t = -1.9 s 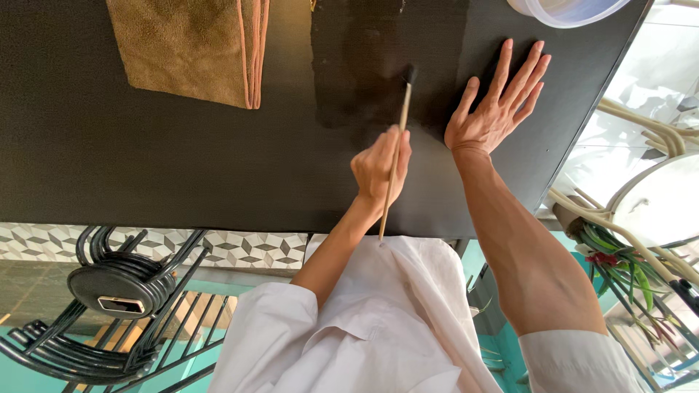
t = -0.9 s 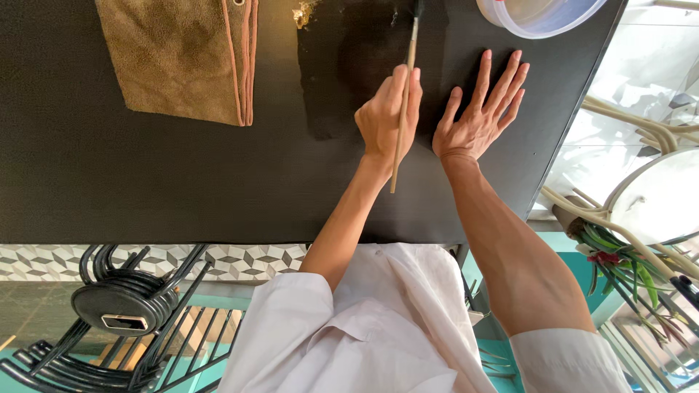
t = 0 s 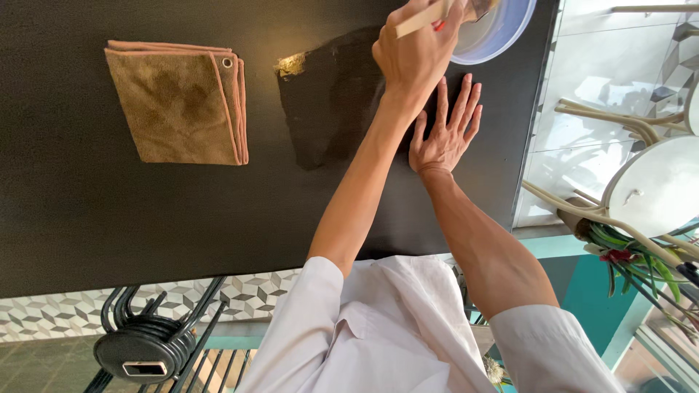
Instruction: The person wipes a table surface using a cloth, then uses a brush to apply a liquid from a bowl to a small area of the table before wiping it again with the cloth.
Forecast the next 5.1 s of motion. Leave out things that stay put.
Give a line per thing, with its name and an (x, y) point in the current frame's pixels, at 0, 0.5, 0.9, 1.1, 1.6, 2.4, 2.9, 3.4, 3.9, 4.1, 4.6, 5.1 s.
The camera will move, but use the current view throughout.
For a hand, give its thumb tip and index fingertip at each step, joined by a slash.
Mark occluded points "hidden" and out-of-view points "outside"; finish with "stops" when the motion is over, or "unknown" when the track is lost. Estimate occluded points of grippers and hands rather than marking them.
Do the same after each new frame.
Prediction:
folded brown cloth: (181, 105) (181, 105) (181, 105) (181, 105) (252, 101) (378, 91) (391, 91) (386, 66) (384, 101) (385, 114) (352, 68) (358, 78)
thin wooden paintbrush: (435, 13) (439, 45) stops
left hand: outside/(442, 15) (411, 325)/(452, 283) outside outside (206, 390)/(284, 343) (356, 96)/(344, 88) (377, 92)/(370, 55) (375, 72)/(371, 32) (372, 104)/(365, 68) (371, 116)/(367, 80) (337, 65)/(332, 27) (370, 93)/(382, 62)
right hand: (424, 113)/(444, 78) (424, 111)/(444, 77) (435, 99)/(455, 68) (441, 88)/(463, 56) (317, 83)/(335, 50) (411, 84)/(427, 77) (399, 90)/(414, 49) (395, 72)/(413, 28) (390, 103)/(405, 65) (389, 117)/(404, 80) (357, 64)/(368, 24) (453, 90)/(472, 63)

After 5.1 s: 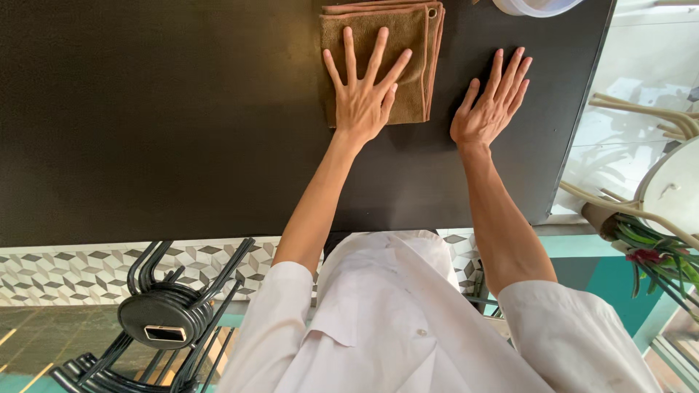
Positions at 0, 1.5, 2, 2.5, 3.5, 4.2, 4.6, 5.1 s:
folded brown cloth: (381, 63) (409, 61) (379, 71) (389, 31) (418, 54) (410, 78) (398, 44) (378, 61)
left hand: (392, 80)/(407, 47) (430, 80)/(439, 46) (405, 85)/(401, 51) (413, 43)/(411, 1) (313, 80)/(297, 45) (316, 88)/(301, 52) (312, 89)/(300, 52) (304, 88)/(297, 52)
right hand: (479, 80)/(503, 50) (486, 79)/(508, 47) (484, 83)/(507, 49) (485, 81)/(508, 50) (489, 80)/(509, 50) (381, 86)/(404, 43) (367, 52)/outside (341, 69)/(364, 26)

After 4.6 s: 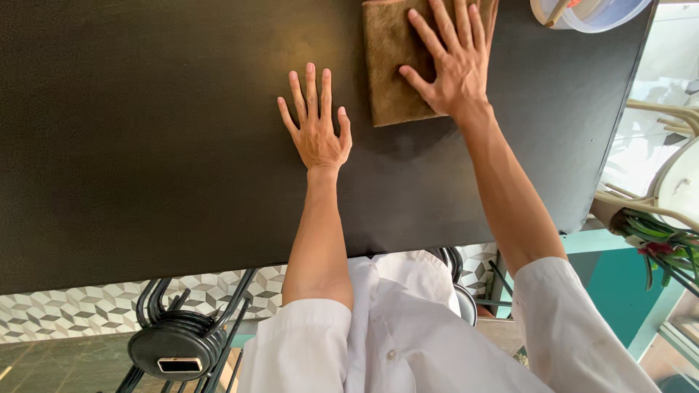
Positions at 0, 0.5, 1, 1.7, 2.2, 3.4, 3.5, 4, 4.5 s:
folded brown cloth: (426, 55) (405, 73) (435, 87) (419, 86) (457, 59) (451, 49) (457, 66) (436, 48) (409, 79)
right hand: (400, 67)/(413, 11) (371, 85)/(394, 40) (412, 94)/(442, 59) (392, 98)/(423, 63) (431, 64)/(472, 21) (425, 58)/(454, 7) (432, 74)/(472, 33) (412, 67)/(434, 15) (382, 93)/(397, 46)

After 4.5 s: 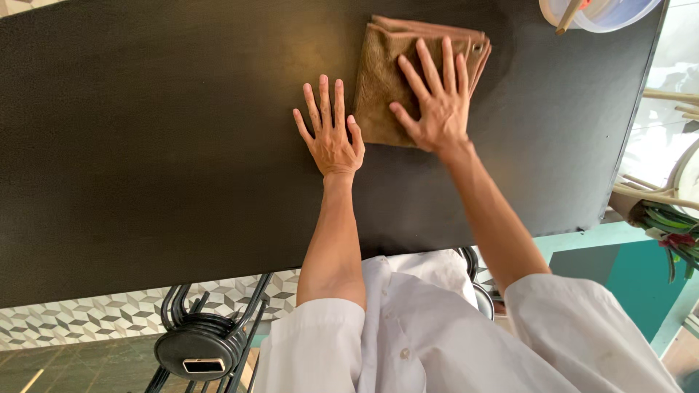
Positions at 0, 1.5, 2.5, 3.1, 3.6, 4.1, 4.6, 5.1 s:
folded brown cloth: (418, 84) (450, 64) (390, 68) (397, 45) (429, 47) (419, 106) (389, 87) (401, 45)
left hand: (345, 115)/(338, 81) (345, 104)/(333, 67) (453, 78)/(435, 24) (453, 36)/outside (485, 48)/(486, 2) (464, 104)/(470, 67) (433, 83)/(421, 42) (450, 33)/outside
right hand: (392, 100)/(407, 53) (494, 106)/(535, 70) (490, 109)/(532, 69) (507, 106)/(532, 70) stops

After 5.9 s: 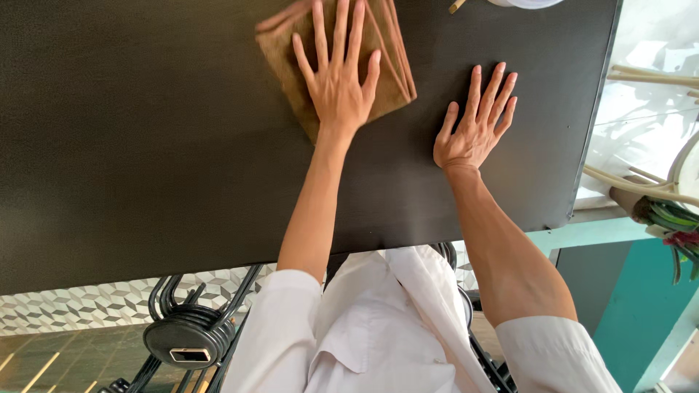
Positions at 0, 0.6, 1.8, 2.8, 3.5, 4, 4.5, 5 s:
folded brown cloth: (336, 60) (358, 40) (379, 87) (376, 78) (416, 79) (401, 37) (360, 59) (379, 87)
left hand: (379, 54)/(362, 13) (400, 22)/outside (422, 87)/(423, 48) (300, 98)/(280, 65) (294, 106)/(278, 70) stops
right hand: (457, 107)/(481, 70) (459, 108)/(483, 71) (460, 104)/(483, 67) (463, 93)/(487, 61) (371, 86)/(398, 41) (357, 38)/outside (317, 71)/(328, 16) (328, 95)/(353, 51)

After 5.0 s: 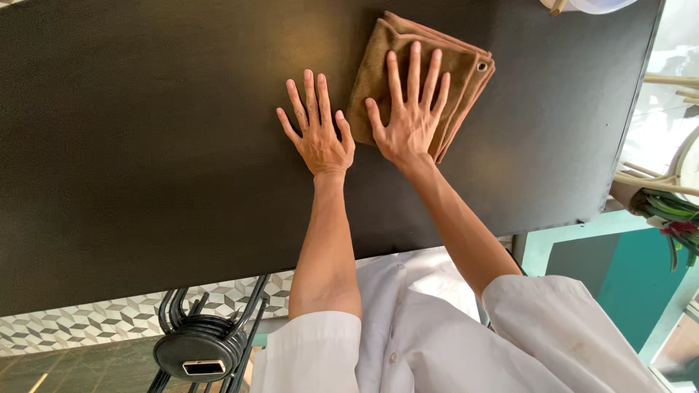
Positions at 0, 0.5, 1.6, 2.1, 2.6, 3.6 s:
folded brown cloth: (421, 87) (449, 70) (444, 38) (404, 57) (414, 84) (435, 54)
right hand: (369, 97)/(395, 52) (400, 82)/(436, 33) (401, 44)/outside (364, 74)/(371, 19) (367, 96)/(389, 54) (393, 69)/(412, 16)

